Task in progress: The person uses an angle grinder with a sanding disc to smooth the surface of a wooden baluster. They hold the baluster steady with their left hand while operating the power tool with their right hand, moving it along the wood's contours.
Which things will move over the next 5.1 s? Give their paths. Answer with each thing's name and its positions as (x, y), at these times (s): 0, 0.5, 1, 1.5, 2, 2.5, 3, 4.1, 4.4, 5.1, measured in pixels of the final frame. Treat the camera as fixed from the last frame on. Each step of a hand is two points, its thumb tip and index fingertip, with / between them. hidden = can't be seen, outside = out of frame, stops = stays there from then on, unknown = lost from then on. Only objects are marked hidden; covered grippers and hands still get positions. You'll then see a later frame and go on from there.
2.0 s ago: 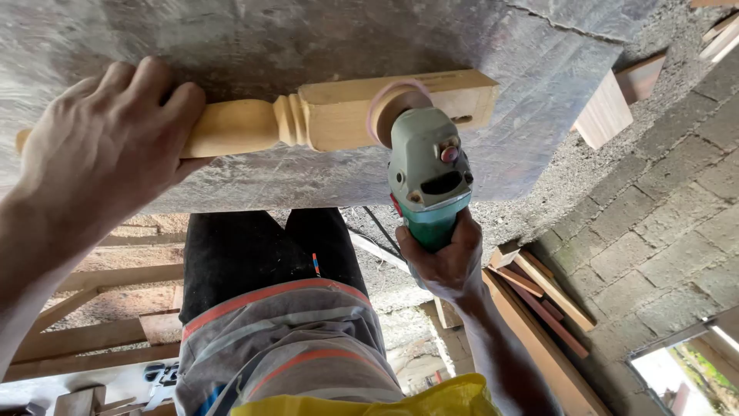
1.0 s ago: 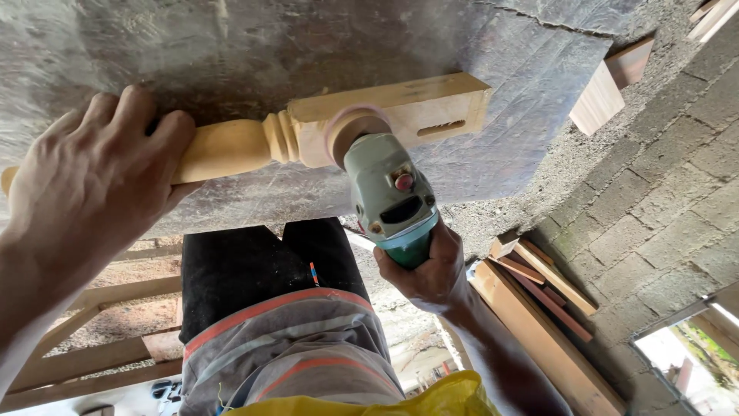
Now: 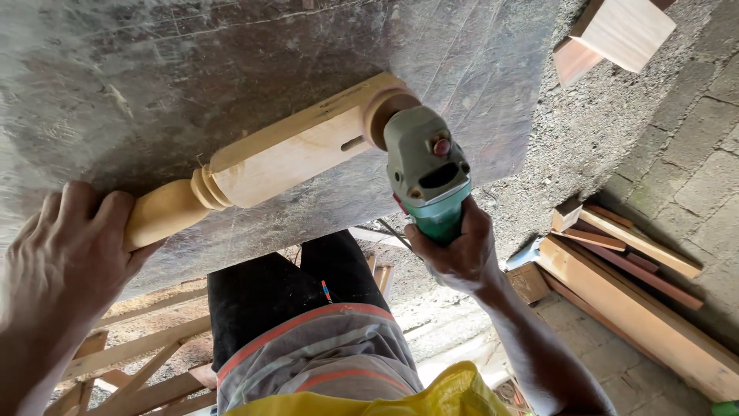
turned wooden baluster: (209, 188) (215, 185) (215, 184) (210, 186) (217, 185) (217, 186) (213, 188) (222, 170) (214, 173) (203, 176)
green and grey angle grinder: (430, 171) (398, 175) (330, 205) (280, 228) (325, 207) (374, 188) (428, 161) (378, 189) (351, 199) (297, 218)
left hand: (149, 243)/(118, 217) (157, 237)/(114, 216) (159, 241)/(113, 211) (154, 242)/(112, 211) (154, 241)/(116, 213) (155, 241)/(119, 222) (160, 241)/(119, 222) (159, 222)/(113, 191) (146, 209)/(104, 199) (144, 220)/(99, 201)
right hand: (411, 228)/(426, 201) (379, 235)/(400, 213) (322, 266)/(339, 233) (287, 285)/(301, 251) (320, 267)/(342, 230) (361, 248)/(377, 214) (407, 222)/(427, 198) (358, 256)/(377, 216) (335, 264)/(353, 220) (294, 281)/(312, 241)

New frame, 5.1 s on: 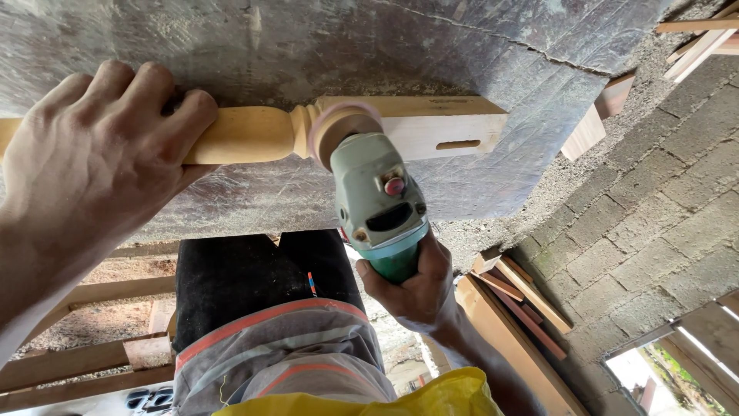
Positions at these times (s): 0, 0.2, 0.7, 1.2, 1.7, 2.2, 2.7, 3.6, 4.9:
turned wooden baluster: (300, 131) (304, 131) (304, 132) (285, 130) (265, 129) (194, 132) (241, 131) (307, 131) (287, 142)
green and grey angle grinder: (381, 202) (392, 199) (410, 197) (444, 191) (481, 187) (512, 177) (560, 194) (406, 207) (467, 221)
left hand: (214, 156)/(185, 119) (215, 146)/(187, 116) (208, 140)/(190, 118) (198, 162)/(182, 121) (191, 151)/(167, 133) (62, 150)/(104, 156) (172, 160)/(137, 136) (196, 131)/(186, 120) (226, 170)/(170, 114)
right hand: (363, 264)/(389, 228) (369, 260)/(389, 227) (385, 257)/(411, 230) (418, 247)/(438, 208) (451, 238)/(473, 217) (477, 227)/(496, 199) (507, 228)/(527, 219) (377, 263)/(399, 234) (431, 273)/(453, 253)

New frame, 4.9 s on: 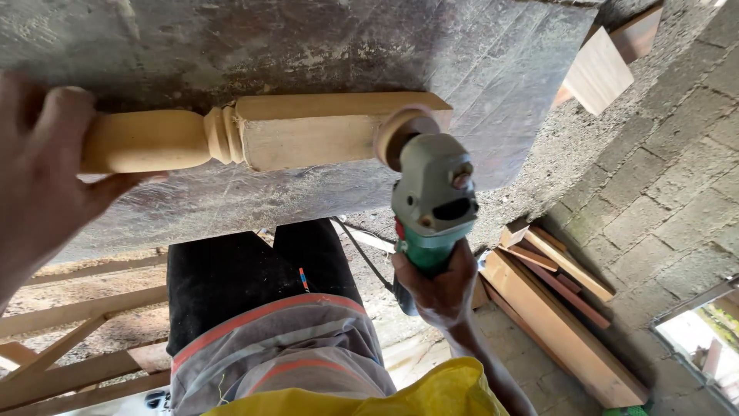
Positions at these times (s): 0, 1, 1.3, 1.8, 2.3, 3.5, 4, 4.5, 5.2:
green and grey angle grinder: (434, 196) (319, 208) (348, 209) (394, 207) (365, 205) (368, 206) (398, 208) (464, 201) (411, 208)
left hand: (162, 172)/(82, 122) (130, 145)/(70, 130) (143, 157)/(71, 128) (132, 160)/(80, 124) (131, 162)/(76, 126) (127, 168)/(76, 129) (145, 160)/(83, 127) (127, 169)/(80, 134) (98, 176)/(48, 123)
right hand: (398, 257)/(424, 233) (308, 264)/(331, 221) (334, 261)/(360, 228) (370, 255)/(395, 250) (341, 259)/(366, 247) (350, 258)/(376, 232) (374, 255)/(394, 235) (427, 245)/(453, 226) (377, 266)/(405, 233)

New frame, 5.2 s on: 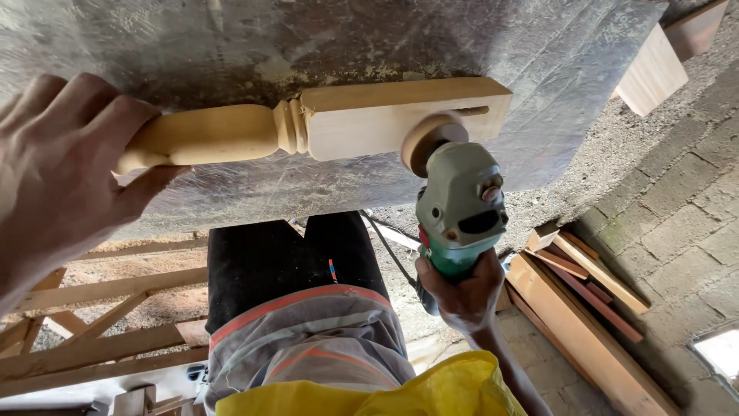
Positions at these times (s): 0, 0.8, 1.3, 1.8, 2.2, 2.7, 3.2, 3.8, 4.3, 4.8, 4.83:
turned wooden baluster: (291, 127) (294, 152) (298, 150) (296, 150) (292, 154) (280, 155) (266, 158) (284, 155) (296, 152) stops
green and grey angle grinder: (461, 208) (447, 212) (397, 214) (367, 221) (398, 222) (444, 215) (480, 210) (474, 216) (435, 217) (399, 222) (397, 220)
left hand: (180, 166)/(144, 117) (200, 191)/(178, 136) (210, 170)/(176, 138) (204, 172)/(174, 144) (194, 191)/(177, 145) (220, 179)/(180, 143) (203, 186)/(172, 141) (205, 174)/(182, 136) (213, 163)/(181, 141) (201, 169)/(179, 141) (200, 171)/(180, 141)
right hand: (425, 262)/(453, 232) (414, 260)/(439, 237) (375, 261)/(400, 246) (362, 268)/(384, 234) (386, 267)/(408, 237) (424, 258)/(451, 232) (454, 252)/(475, 239) (437, 256)/(457, 246) (401, 262)/(421, 243) (369, 269)/(393, 261) (367, 270)/(390, 259)

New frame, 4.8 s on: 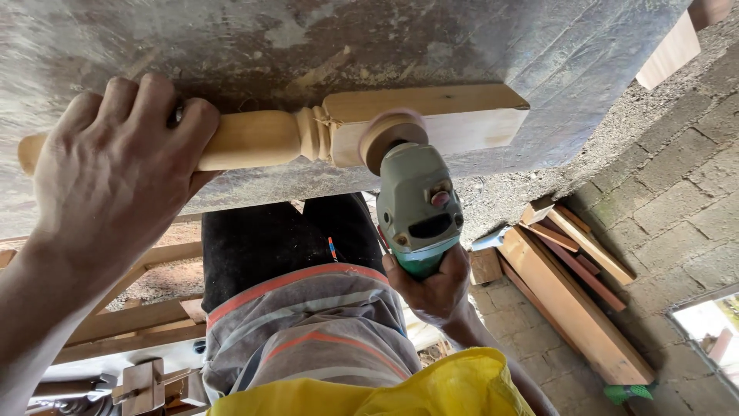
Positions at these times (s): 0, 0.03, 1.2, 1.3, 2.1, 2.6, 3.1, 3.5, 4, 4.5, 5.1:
turned wooden baluster: (314, 133) (314, 132) (310, 136) (309, 136) (281, 137) (263, 133) (307, 134) (310, 132) (304, 135) (283, 136) (266, 137)
green and grey angle grinder: (418, 209) (416, 208) (421, 211) (426, 210) (485, 207) (559, 192) (449, 206) (403, 205) (411, 207) (472, 199) (566, 189)
left hand: (208, 153)/(185, 123) (207, 155)/(186, 123) (207, 146)/(186, 127) (210, 150)/(186, 127) (206, 165)/(180, 136) (199, 161)/(170, 145) (204, 153)/(188, 122) (205, 158)/(181, 125) (202, 171)/(182, 131) (216, 161)/(187, 135) (202, 165)/(178, 142)
right hand: (387, 258)/(411, 249) (386, 259)/(409, 248) (395, 258)/(422, 252) (399, 257)/(427, 251) (455, 247)/(474, 234) (509, 230)/(531, 222) (419, 255)/(440, 242) (377, 259)/(408, 242) (397, 257)/(420, 221) (450, 245)/(474, 233) (521, 224)/(541, 216)

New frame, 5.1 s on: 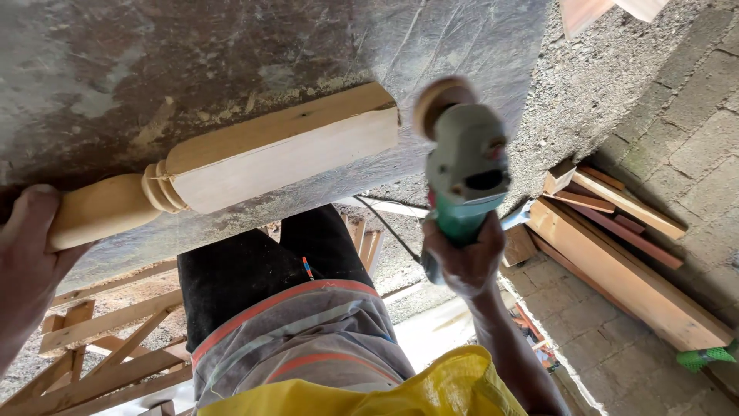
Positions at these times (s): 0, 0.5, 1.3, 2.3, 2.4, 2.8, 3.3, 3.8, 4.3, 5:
turned wooden baluster: (165, 187) (179, 153) (191, 157) (181, 155) (179, 155) (186, 155) (189, 158) (174, 160) (166, 163) (184, 159)
green and grey angle grinder: (466, 176) (467, 185) (394, 187) (309, 211) (299, 218) (301, 224) (340, 214) (375, 202) (423, 181) (371, 194)
left hand: (100, 230)/(65, 215) (85, 185)/(35, 152) (113, 196)/(31, 178) (60, 200)/(17, 179) (59, 198)/(17, 177) (67, 198)/(21, 182) (101, 203)/(33, 172) (106, 197)/(39, 179) (88, 202)/(36, 181) (86, 196)/(26, 177)
right hand: (427, 223)/(450, 210) (421, 237)/(442, 220) (360, 245)/(385, 220) (293, 270)/(322, 251) (288, 274)/(315, 254) (296, 275)/(315, 242) (327, 265)/(356, 248) (363, 251)/(387, 235) (399, 234)/(421, 219) (343, 252)/(366, 232)

